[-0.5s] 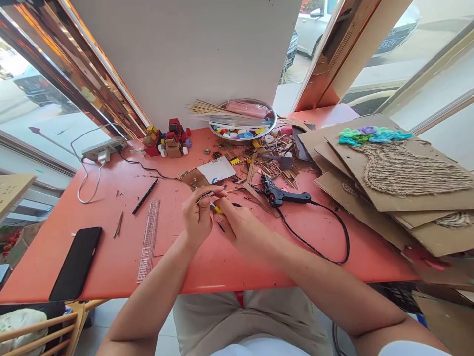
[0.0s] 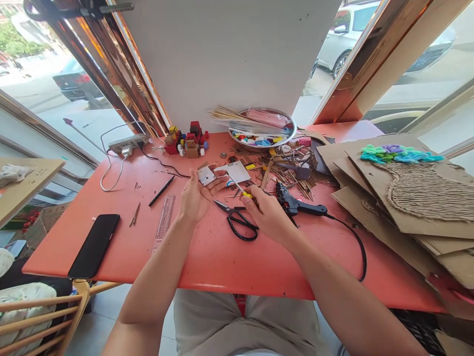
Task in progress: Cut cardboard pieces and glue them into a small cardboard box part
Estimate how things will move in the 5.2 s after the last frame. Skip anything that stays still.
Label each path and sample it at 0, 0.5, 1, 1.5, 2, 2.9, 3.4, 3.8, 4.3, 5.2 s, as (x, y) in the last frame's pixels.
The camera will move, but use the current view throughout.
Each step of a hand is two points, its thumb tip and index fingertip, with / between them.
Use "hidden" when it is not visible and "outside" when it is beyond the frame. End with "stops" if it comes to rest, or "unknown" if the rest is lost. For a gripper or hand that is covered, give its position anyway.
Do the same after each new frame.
small folded cardboard piece: (205, 174) (195, 172) (205, 174) (201, 173) (198, 173) (202, 173) (203, 173) (202, 173) (202, 173) (207, 175)
yellow-handled screwdriver: (246, 195) (234, 205) (239, 199) (250, 201) stops
left hand: (189, 156)/(215, 163) (178, 159)/(200, 169) (195, 163)/(213, 174) (190, 162)/(207, 171) (183, 158)/(203, 169) (194, 160)/(209, 171) (195, 162)/(211, 172) (193, 160)/(209, 175) (196, 161)/(210, 177) (214, 173)/(207, 174)
right hand: (237, 195)/(240, 203) (236, 211)/(228, 202) (244, 201)/(229, 188) (232, 214)/(228, 208) (291, 168)/(271, 171) (301, 148)/(288, 147) (284, 129)/(273, 132) (260, 115)/(252, 117) (249, 118)/(249, 114) (228, 209)/(235, 200)

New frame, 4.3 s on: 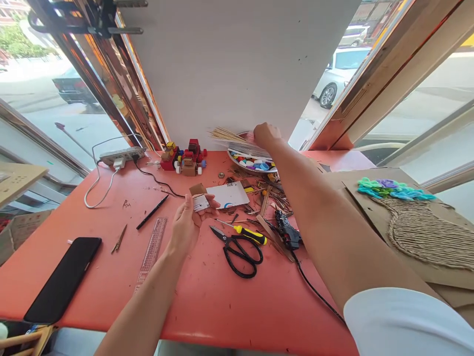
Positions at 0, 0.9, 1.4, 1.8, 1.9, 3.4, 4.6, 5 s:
black scissors: (238, 251) (238, 251) (238, 251) (238, 251) (238, 251) (252, 262) (254, 275) (253, 270)
small folded cardboard piece: (199, 198) (203, 197) (204, 209) (209, 207) (207, 208) hidden (204, 226) (204, 226)
pink straw: hidden (240, 271) (251, 268) (243, 266) (243, 265) (218, 261) (222, 271) (221, 270)
left hand: (194, 187)/(207, 202) (211, 195)/(203, 197) (210, 214)/(204, 213) (215, 214)/(206, 211) (210, 217)/(202, 215) (248, 244)/(234, 231) (255, 234)/(231, 233) (253, 235)/(230, 237)
right hand: (248, 139)/(247, 135) (226, 247)/(234, 232) (250, 244)/(247, 222) (255, 248)/(256, 228) (256, 248)/(257, 229) (250, 262)/(269, 274) (267, 287)/(240, 274) (254, 290)/(245, 266)

